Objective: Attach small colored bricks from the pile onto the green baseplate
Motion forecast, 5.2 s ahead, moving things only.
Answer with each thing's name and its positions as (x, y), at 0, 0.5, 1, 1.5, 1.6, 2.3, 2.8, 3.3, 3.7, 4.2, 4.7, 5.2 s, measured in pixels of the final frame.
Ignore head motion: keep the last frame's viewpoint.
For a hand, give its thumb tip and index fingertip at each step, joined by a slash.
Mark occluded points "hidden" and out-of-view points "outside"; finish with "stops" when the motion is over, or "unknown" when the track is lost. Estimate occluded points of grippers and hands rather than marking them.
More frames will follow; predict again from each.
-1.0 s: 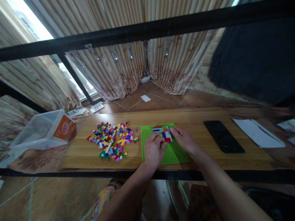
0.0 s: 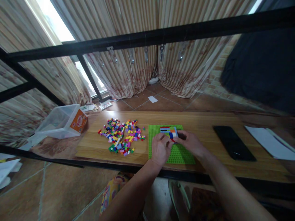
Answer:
left hand: (172, 143)/(172, 144) (145, 133)/(148, 125) (129, 138)/(134, 136) (129, 142)/(134, 139) (129, 140)/(134, 136) (133, 128)/(136, 127) (118, 128)/(118, 126) (143, 130)/(146, 130) (163, 139)/(165, 140) stops
right hand: (173, 138)/(173, 133) (173, 136)/(174, 128) (168, 141)/(169, 130) (171, 142)/(170, 130) (172, 142)/(170, 130) (174, 143)/(172, 132) (174, 143)/(172, 132) (172, 144)/(170, 131) (173, 144)/(169, 130) (173, 144)/(168, 130) (169, 144)/(169, 130) (167, 138)/(169, 129)

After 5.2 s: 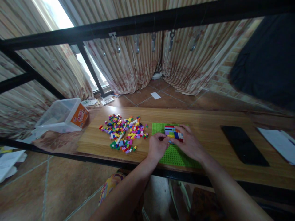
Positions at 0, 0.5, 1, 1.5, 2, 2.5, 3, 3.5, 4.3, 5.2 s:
left hand: (168, 138)/(168, 140) (169, 138)/(170, 140) (134, 125)/(139, 123) (134, 125)/(135, 124) (131, 129)/(133, 126) (127, 124)/(134, 121) (107, 158)/(105, 150) (110, 149)/(110, 147) (112, 141)/(116, 136) (158, 140)/(161, 142)

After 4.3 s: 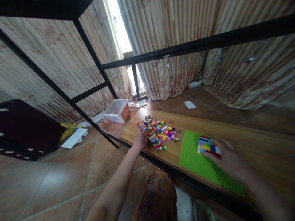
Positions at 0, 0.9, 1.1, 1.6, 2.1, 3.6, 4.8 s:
green baseplate with multicolored brick structure: (208, 158) (208, 158) (208, 158) (208, 158) (208, 158) (216, 152) (212, 153)
long red brick: (212, 153) (212, 153) (212, 153) (212, 153) (212, 153) (216, 151) (209, 147)
small yellow brick: hidden (193, 142) (194, 144) (202, 149) (202, 149) (212, 144) (208, 142)
left hand: (146, 135)/(149, 132) (190, 146)/(194, 149) (190, 145)/(194, 149) (199, 146)/(198, 151) (197, 144)/(197, 152) (205, 142)/(206, 139) (207, 153)/(212, 147)
right hand: (206, 151)/(210, 141) (205, 150)/(209, 140) (205, 150)/(209, 139) (206, 150)/(209, 139) (206, 151)/(208, 139) (242, 149)/(238, 150) unknown

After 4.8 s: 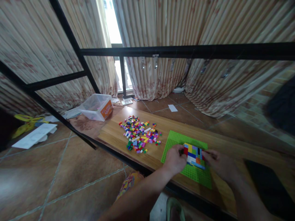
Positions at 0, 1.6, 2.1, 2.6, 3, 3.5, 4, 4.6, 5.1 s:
green baseplate with multicolored brick structure: (188, 157) (182, 155) stops
left hand: (184, 156)/(188, 151) (177, 149)/(183, 146) (179, 150)/(186, 149) (182, 151)/(188, 151) (176, 146)/(182, 145) (157, 141)/(158, 136) (147, 147)/(135, 131) (130, 122)/(127, 117) (127, 125)/(128, 123)

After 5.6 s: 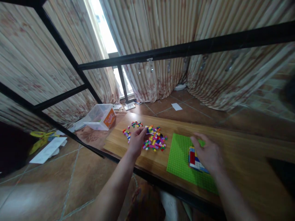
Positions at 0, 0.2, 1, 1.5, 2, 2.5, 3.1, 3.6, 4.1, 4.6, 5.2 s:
green baseplate with multicolored brick structure: (192, 160) (192, 160) (192, 160) (188, 155) stops
long red brick: (192, 158) (192, 158) (192, 158) (187, 152) stops
small yellow brick: hidden hidden (192, 148) (187, 143) hidden hidden hidden hidden hidden hidden hidden
small cluster of blue, yellow and purple bricks: (147, 131) (173, 135) (181, 134) (182, 133) (190, 136) (191, 138) (191, 139) (189, 137) (187, 138) (187, 138) (192, 139)
left hand: (149, 128)/(148, 131) (171, 130)/(169, 134) (187, 137)/(186, 133) (184, 135)/(183, 131) (193, 138)/(192, 135) (194, 140)/(190, 136) (193, 140)/(189, 136) (192, 138)/(190, 136) (193, 138)/(191, 139) (193, 138)/(192, 140) (188, 134)/(188, 137)
right hand: (192, 137)/(191, 135) (188, 138)/(186, 132) (200, 144)/(200, 137) (192, 162)/(189, 142) (195, 136)/(192, 136) (195, 137)/(192, 140) (194, 136)/(192, 141) (196, 135)/(193, 138) (193, 133)/(191, 140) (195, 134)/(190, 140) (196, 134)/(193, 138)

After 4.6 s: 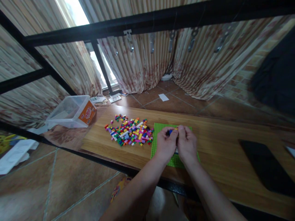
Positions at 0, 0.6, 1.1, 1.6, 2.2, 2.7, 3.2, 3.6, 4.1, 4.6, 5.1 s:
small cluster of blue, yellow and purple bricks: (173, 131) (178, 131) (179, 132) (182, 132) (180, 132) (179, 131) (179, 133) (180, 133) (177, 136) hidden hidden
left hand: (179, 130)/(178, 132) (174, 126)/(174, 129) (181, 131)/(180, 127) (182, 133)/(183, 126) (178, 133)/(180, 125) (178, 133)/(181, 125) (178, 134)/(181, 126) (182, 135)/(181, 127) (169, 130)/(176, 126) (131, 132)/(136, 129) (125, 132)/(131, 129)
right hand: (181, 126)/(176, 132) (182, 125)/(179, 130) (185, 122)/(178, 130) (189, 123)/(182, 129) (182, 125)/(182, 132) (180, 126)/(179, 131) unknown

